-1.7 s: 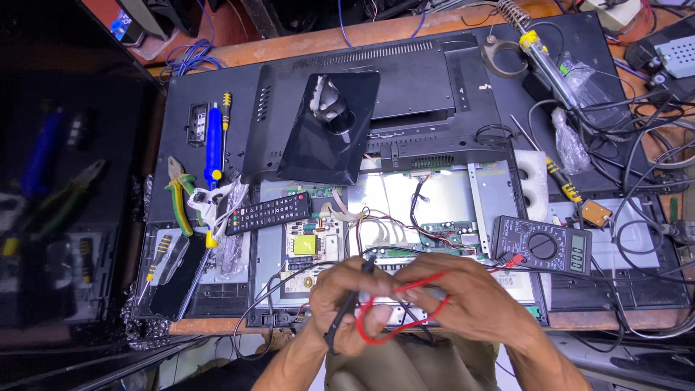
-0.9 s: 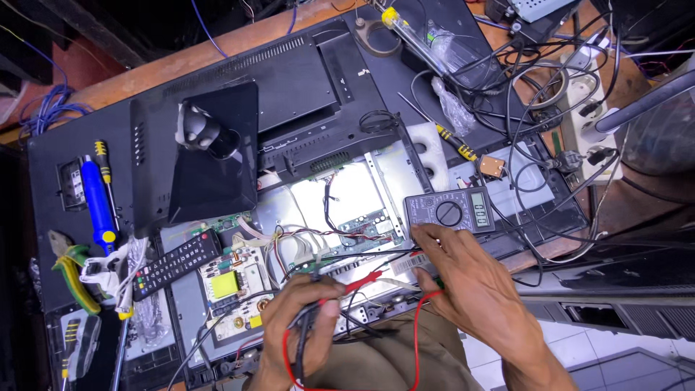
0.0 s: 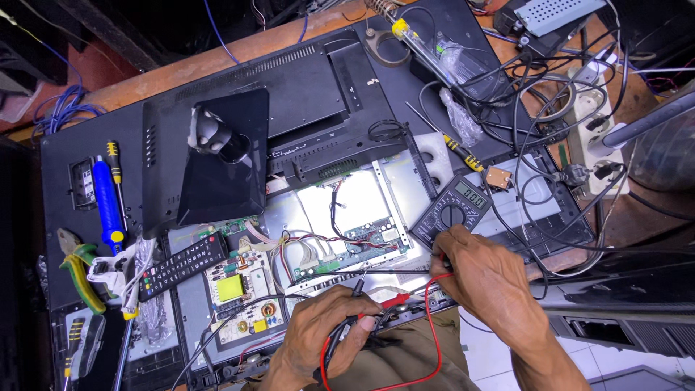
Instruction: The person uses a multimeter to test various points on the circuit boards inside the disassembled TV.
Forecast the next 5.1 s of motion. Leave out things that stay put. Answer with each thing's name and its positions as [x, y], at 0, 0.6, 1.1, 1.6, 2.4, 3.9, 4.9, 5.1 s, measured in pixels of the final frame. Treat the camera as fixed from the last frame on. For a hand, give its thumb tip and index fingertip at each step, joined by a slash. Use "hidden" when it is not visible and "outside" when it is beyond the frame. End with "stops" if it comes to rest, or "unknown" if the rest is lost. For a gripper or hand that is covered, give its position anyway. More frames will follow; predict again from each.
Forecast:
black digital multimeter: [452, 214] [426, 212] stops
red test probe with lead: [389, 303] [384, 306] [379, 305] [331, 299] [395, 260] [373, 270] [433, 246] [389, 245]
black test probe with lead: [346, 315] [344, 316] [340, 306] [295, 327] [263, 329] [295, 319] [308, 326] [305, 329]
left hand: [370, 321]/[375, 310] [365, 322]/[371, 315] [367, 314]/[370, 303] [326, 324]/[318, 315] [264, 331]/[271, 297] [297, 306]/[293, 292] [333, 321]/[314, 301] [330, 316]/[312, 304]
right hand: [446, 270]/[447, 265] [458, 262]/[435, 238] outside/[397, 298] [384, 350]/[359, 320] [414, 280]/[395, 265] [369, 283]/[361, 267] [424, 251]/[413, 244] [383, 263]/[369, 248]

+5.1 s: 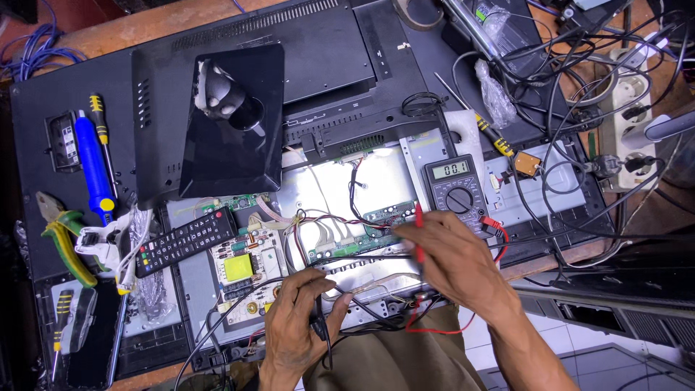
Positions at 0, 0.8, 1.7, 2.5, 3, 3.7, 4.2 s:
red test probe with lead: [419, 234] [403, 215] [270, 285] [249, 254] [254, 255] [286, 243] [385, 208]
black test probe with lead: [319, 313] [325, 309] [337, 269] stops
left hand: [349, 303]/[331, 290] [348, 302]/[331, 288] [188, 373]/[172, 359] [120, 327]/[103, 315] [120, 326]/[103, 316] [117, 324]/[96, 315] [229, 364]/[221, 342]
right hand: [411, 251]/[398, 235] [388, 233]/[384, 222] [255, 317]/[252, 300] [237, 286]/[234, 265] [243, 288]/[239, 265] [272, 280]/[265, 255] [365, 244]/[356, 221]

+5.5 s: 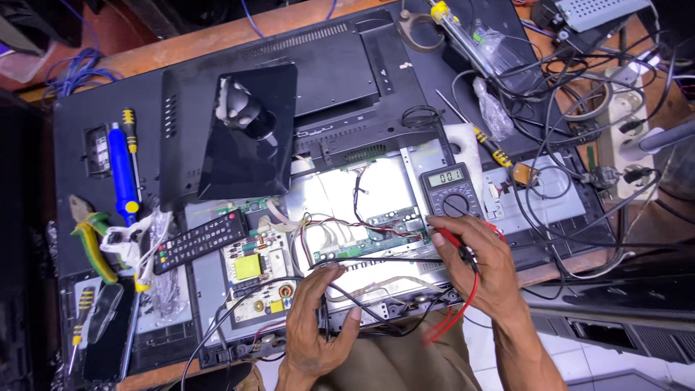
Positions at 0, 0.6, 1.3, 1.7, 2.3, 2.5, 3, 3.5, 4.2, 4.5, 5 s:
red test probe with lead: [451, 238] [398, 224] [383, 220] [384, 227] [468, 236] [457, 237] [447, 224] [404, 226] [383, 223] [387, 230] [383, 222]
left hand: [355, 313]/[337, 275] [357, 307]/[339, 277] [344, 314]/[319, 296] [343, 315]/[322, 296] [351, 311]/[331, 292] [352, 310]/[331, 291] stops
right hand: [437, 244]/[430, 226] [383, 246]/[388, 230] [381, 236]/[375, 235] [388, 239]/[380, 242] [462, 245]/[444, 216] [446, 243]/[435, 215] [435, 233]/[429, 222] [397, 238]/[389, 226] [376, 233]/[374, 227] [380, 241]/[387, 235] [375, 231]/[378, 228]

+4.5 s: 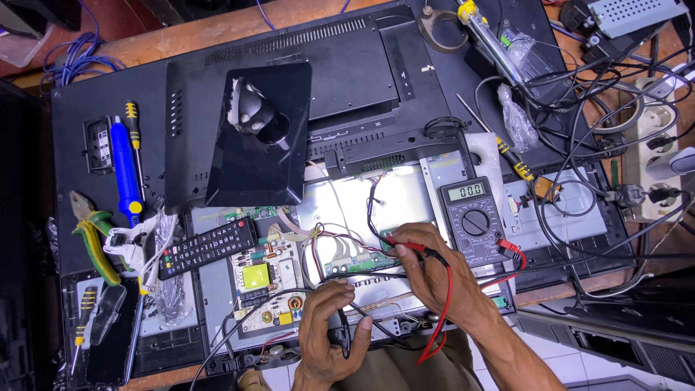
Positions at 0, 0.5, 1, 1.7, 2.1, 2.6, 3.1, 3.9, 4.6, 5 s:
red test probe with lead: [409, 247] [406, 239] [413, 236] [416, 236] [415, 232] [414, 231] [415, 231] [414, 230] [413, 233] [324, 297]
black test probe with lead: [343, 324] [344, 323] [344, 324] [341, 323] [338, 324] [338, 326] [339, 327] [340, 328] [338, 328] [337, 295]
left hand: [367, 323]/[351, 303] [367, 323]/[351, 303] [367, 323]/[351, 304] [370, 321]/[352, 301] [374, 317]/[358, 306] [372, 310]/[358, 310] [373, 310]/[359, 310] [373, 312]/[359, 308] [366, 324]/[352, 295] outside/[286, 335]
right hand: [402, 258]/[410, 253] [398, 248]/[401, 246] [405, 249]/[404, 241] [407, 247]/[402, 240] [408, 243]/[407, 238] [410, 243]/[406, 232] [408, 243]/[409, 238] [408, 242]/[412, 245] [404, 245]/[402, 236] [317, 304]/[313, 297]

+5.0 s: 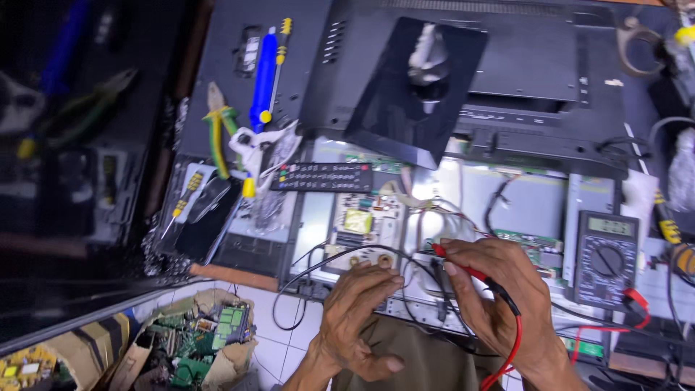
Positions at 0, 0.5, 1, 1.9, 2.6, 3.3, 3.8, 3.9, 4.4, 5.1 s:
red test probe with lead: [464, 267] [413, 253] [384, 239] [402, 244] [627, 328] [581, 307] [559, 273] [552, 270] [536, 252] [482, 271]
black test probe with lead: [439, 274] [439, 274] [439, 274] [439, 274] [439, 274] [420, 287] [408, 289] [422, 292] stops
left hand: [397, 367]/[398, 287] [226, 225]/[220, 207] [227, 217]/[222, 205] [227, 216]/[224, 205] [389, 312]/[390, 287] [463, 300]/[460, 282] [443, 289]/[440, 281] [447, 291]/[444, 279] [444, 293]/[440, 279] [442, 296]/[436, 279]
right hand: [452, 271]/[452, 263] [400, 252]/[406, 244] [372, 241]/[377, 234] [390, 243]/[395, 240] [603, 323]/[617, 322] [572, 315]/[567, 299] [542, 277]/[541, 266] [542, 278]/[536, 261] [526, 266]/[522, 258] [484, 284]/[467, 270]

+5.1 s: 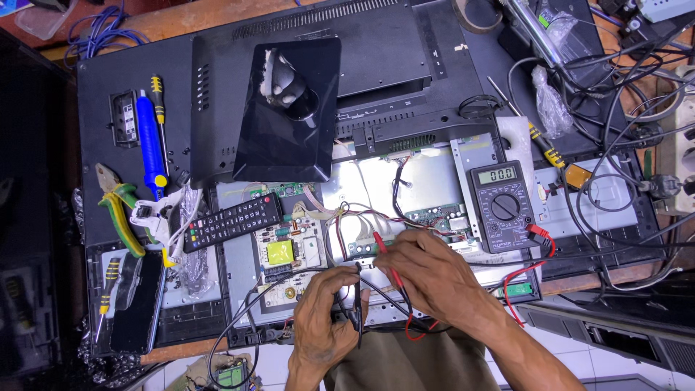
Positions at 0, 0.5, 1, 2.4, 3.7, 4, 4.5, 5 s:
red test probe with lead: [389, 262] [390, 264] [392, 269] [360, 241] [498, 228] [490, 229] [485, 230] [435, 251]
black test probe with lead: [357, 296] [361, 293] [320, 288] [307, 264] [328, 298] [332, 294] [346, 296] [348, 294]
left hand: [366, 297]/[355, 284] [353, 297]/[358, 278] [331, 292]/[325, 279] [321, 275]/[319, 264] [345, 297]/[345, 280] [350, 290]/[350, 277] [370, 287]/[361, 273] [377, 285]/[364, 267]
right hand: [393, 274]/[376, 265] [397, 272]/[380, 270] [400, 277]/[383, 276] [366, 268]/[353, 260] [493, 236]/[483, 216] [483, 239]/[472, 219] [475, 238]/[463, 219] [427, 273]/[417, 256]

